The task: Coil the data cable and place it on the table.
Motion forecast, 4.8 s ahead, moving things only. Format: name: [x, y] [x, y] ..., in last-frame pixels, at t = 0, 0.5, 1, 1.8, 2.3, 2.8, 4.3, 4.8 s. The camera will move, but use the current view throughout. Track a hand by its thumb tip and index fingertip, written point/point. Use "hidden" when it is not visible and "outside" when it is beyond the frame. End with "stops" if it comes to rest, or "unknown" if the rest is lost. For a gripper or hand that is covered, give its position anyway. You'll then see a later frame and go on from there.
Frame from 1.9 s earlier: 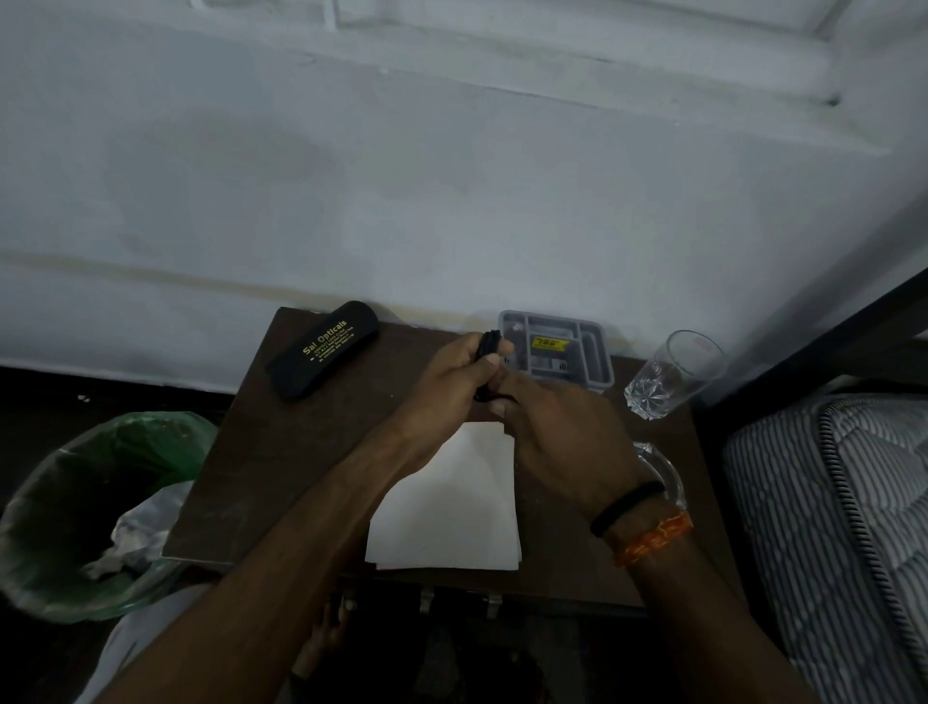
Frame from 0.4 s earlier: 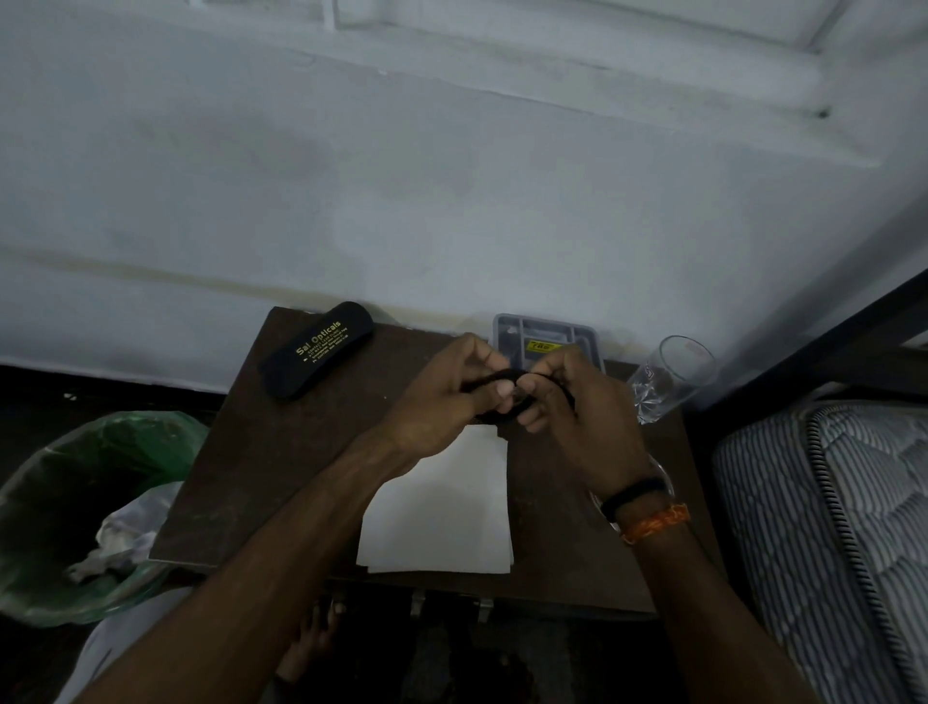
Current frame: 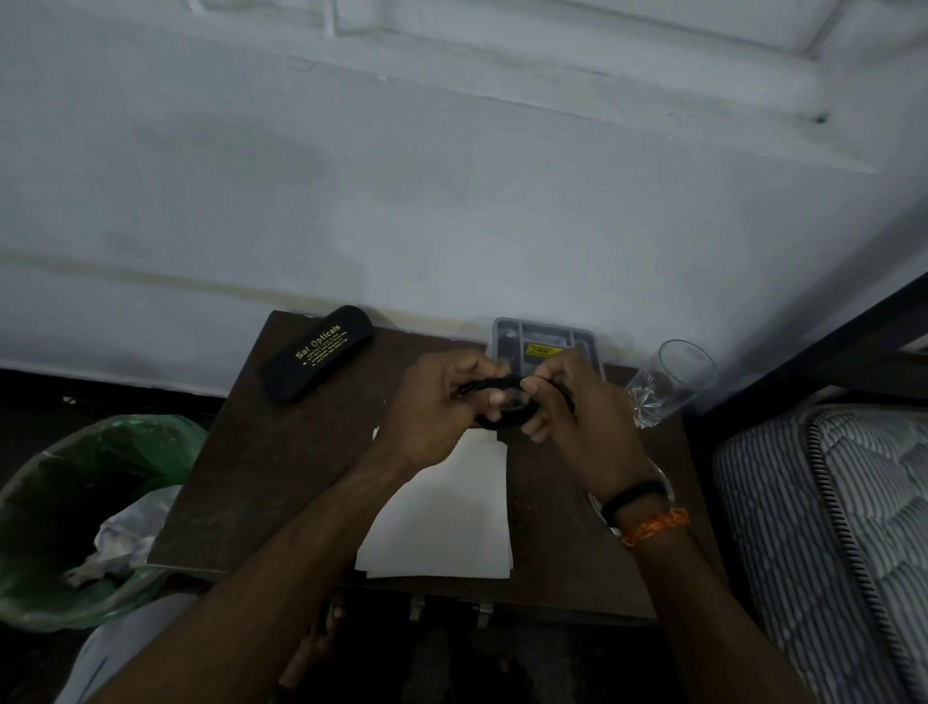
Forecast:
black data cable: [506, 401] [508, 420] [516, 409] [492, 392] [491, 387] [517, 386] [519, 383] [507, 388]
left hand: [498, 396]/[501, 383] [495, 408]/[510, 397] [504, 396]/[511, 390] [481, 374]/[485, 338] [485, 373]/[485, 344] [505, 368]/[515, 355] [510, 396]/[504, 362] [508, 402]/[501, 369]
right hand: [535, 379]/[538, 383] [547, 404]/[538, 388] [551, 372]/[542, 368] [499, 432]/[498, 376] [509, 398]/[501, 386] [555, 353]/[558, 349] [528, 384]/[536, 363] [521, 396]/[518, 373]

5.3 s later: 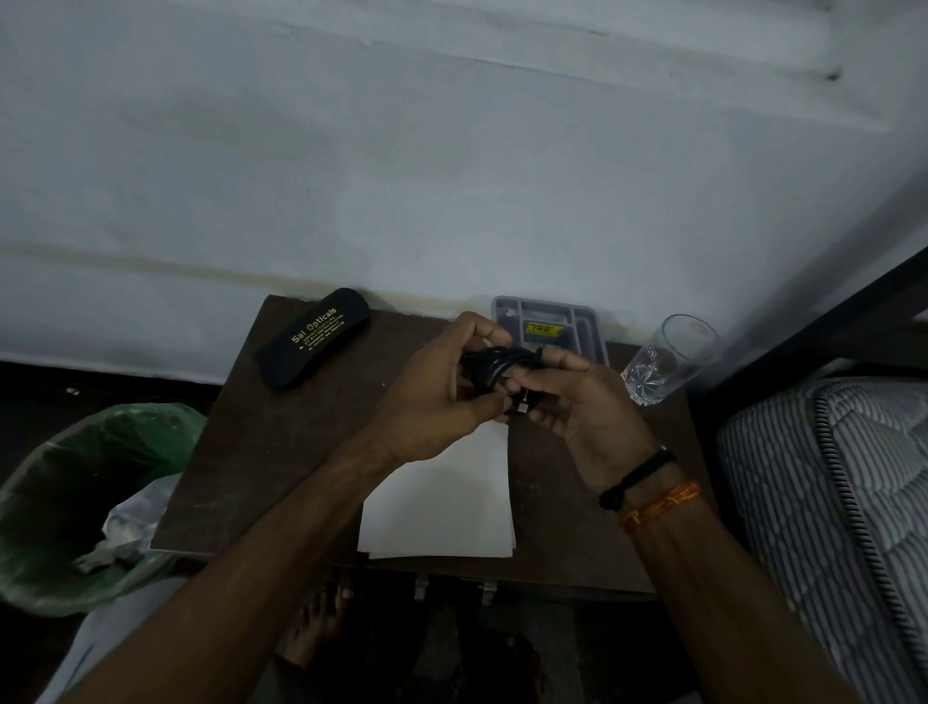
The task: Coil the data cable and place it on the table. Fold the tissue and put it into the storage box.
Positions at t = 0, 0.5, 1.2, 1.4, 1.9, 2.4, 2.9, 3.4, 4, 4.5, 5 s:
black data cable: [503, 373] [492, 367] [436, 376] [417, 364] [392, 344] [400, 344] stops
bunch of white tissues: [439, 489] [439, 489] [439, 489] [439, 489] [439, 489] [439, 489] [433, 489] [435, 472] [438, 466] [481, 429] [493, 378]
left hand: [510, 400]/[508, 344] [480, 370]/[490, 353] [410, 369]/[388, 354] [376, 374]/[364, 353] [372, 414]/[377, 380] [376, 426]/[386, 395] [370, 421]/[382, 401] [377, 420]/[408, 410] [428, 354]/[412, 391] [436, 374]/[439, 367] [473, 362]/[476, 340]
right hand: [514, 377]/[514, 362] [497, 386]/[518, 349] [440, 383]/[461, 374] [423, 372]/[441, 364] [408, 332]/[438, 337] [443, 489]/[463, 415] [442, 492]/[462, 444] [442, 483]/[460, 433] [457, 461]/[477, 379] [507, 396]/[500, 378] [499, 390]/[505, 347]

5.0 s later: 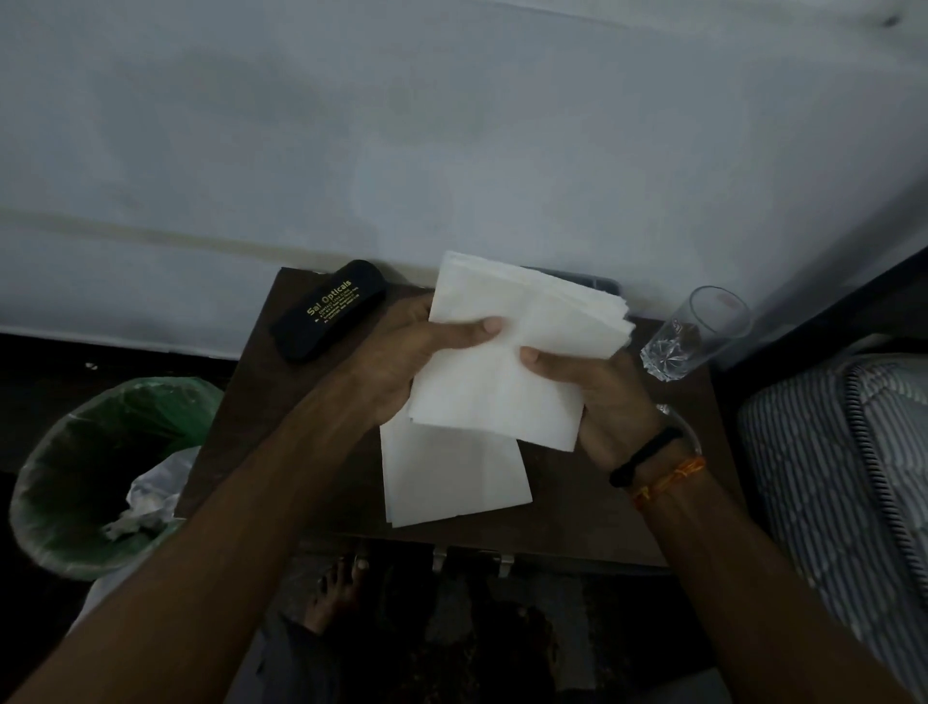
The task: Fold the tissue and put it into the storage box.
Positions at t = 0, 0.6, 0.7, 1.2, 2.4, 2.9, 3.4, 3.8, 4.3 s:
bunch of white tissues: [515, 351] [559, 355] [559, 356] [584, 377] [602, 384] [589, 364] [557, 357] [541, 365] [547, 364]
left hand: [497, 332]/[498, 311] [537, 361]/[537, 330] [536, 352]/[534, 324] [557, 369]/[546, 341] [581, 384]/[571, 346] [566, 360]/[569, 340] [537, 340]/[537, 324] [519, 313]/[519, 310] [535, 327]/[534, 315]
right hand: [522, 362]/[528, 318] [559, 355]/[571, 313] [560, 361]/[575, 312] [587, 384]/[608, 345] [603, 392]/[630, 352] [598, 368]/[600, 324] [562, 376]/[573, 333] [561, 362]/[560, 337] [553, 370]/[554, 335]

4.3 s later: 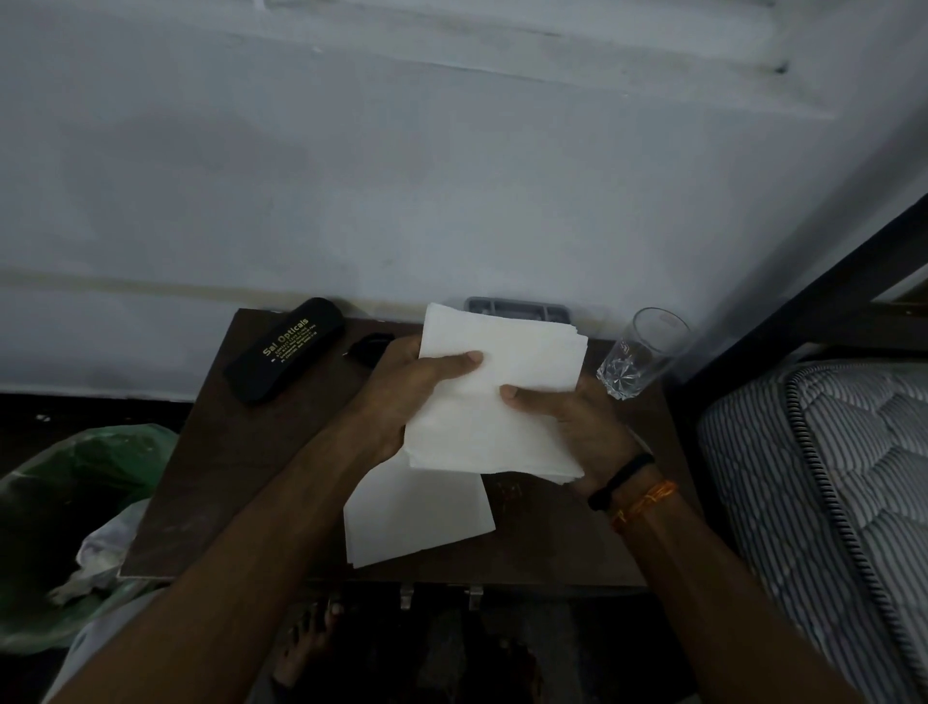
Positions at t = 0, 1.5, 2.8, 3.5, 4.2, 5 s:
bunch of white tissues: [497, 392] [505, 395] [496, 437] [475, 356] [549, 303] [566, 284]
grey plastic storage box with yellow label: [518, 311] [518, 311] [518, 311] [518, 311] [508, 345] [508, 372]
left hand: [481, 357]/[482, 345] [466, 378]/[488, 374] [499, 456]/[510, 430] [489, 364]/[478, 335] [468, 323]/[480, 333] [477, 402]/[472, 383]
right hand: [503, 398]/[504, 363] [549, 384]/[557, 383] [528, 384]/[525, 356] [499, 386]/[521, 335] [554, 333]/[559, 327] [564, 316]/[574, 312]

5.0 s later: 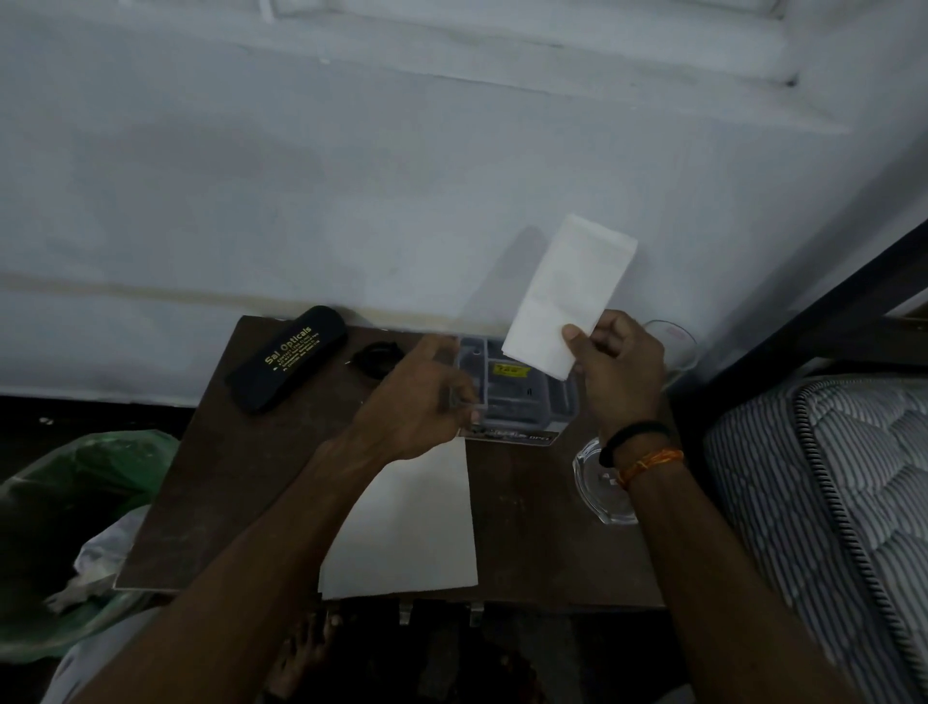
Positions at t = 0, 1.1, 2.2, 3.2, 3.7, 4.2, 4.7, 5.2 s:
bunch of white tissues: [571, 296] [543, 289] [540, 306] [541, 319] [534, 330] stops
left hand: [480, 415]/[476, 395] [498, 338]/[494, 341] [492, 356]/[502, 348] [496, 347]/[503, 341] [501, 344]/[505, 336] [496, 355]/[501, 350] stops
right hand: [570, 328]/[579, 325] [533, 352]/[547, 341] [540, 364]/[553, 374] [541, 327]/[549, 327] [538, 333]/[548, 335] [534, 349]/[543, 339] [540, 350]/[548, 326] [537, 352]/[554, 307]

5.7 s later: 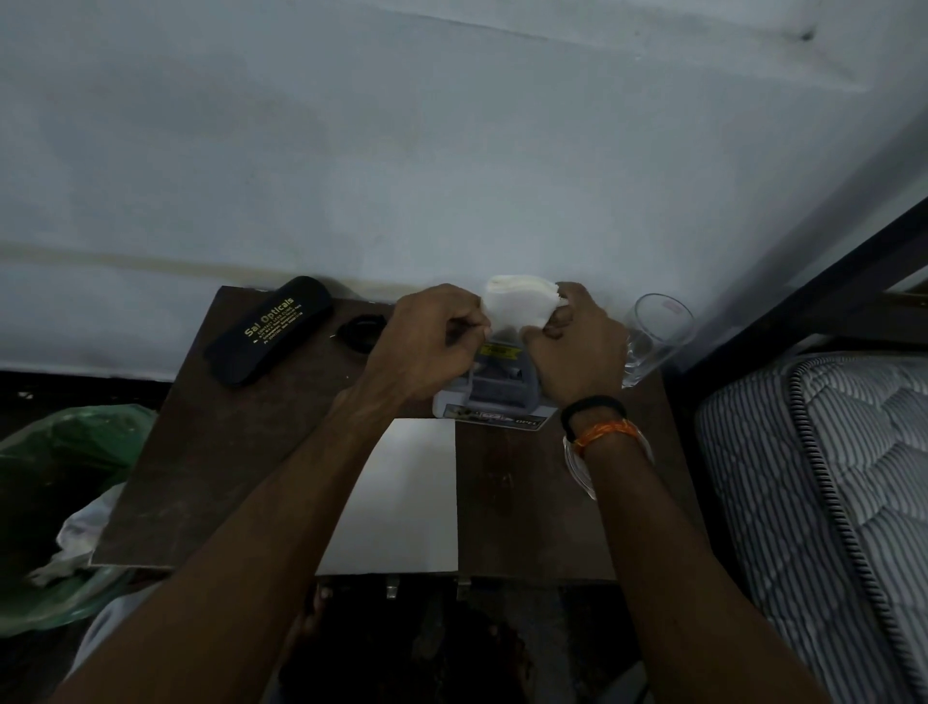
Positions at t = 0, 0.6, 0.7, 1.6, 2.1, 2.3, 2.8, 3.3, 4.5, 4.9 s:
bunch of white tissues: [394, 496] [394, 496] [384, 495] [407, 456] [446, 387] [446, 389] [462, 381] [470, 399] [465, 379] [454, 435]
left hand: [482, 327]/[483, 328] [393, 452]/[387, 398] [389, 466]/[386, 399] [377, 444]/[384, 396] [421, 371]/[427, 355] [420, 375]/[424, 346] [429, 386]/[433, 334] [416, 375]/[428, 373] [389, 370]/[412, 374] [469, 429]/[455, 383]
right hand: [537, 327]/[550, 289] [422, 487]/[441, 441] [415, 498]/[446, 437] [425, 464]/[431, 431] [460, 404]/[458, 370] [456, 402]/[456, 365] [464, 406]/[458, 360] [481, 393]/[475, 381] [522, 377]/[538, 366] [507, 400]/[515, 397]

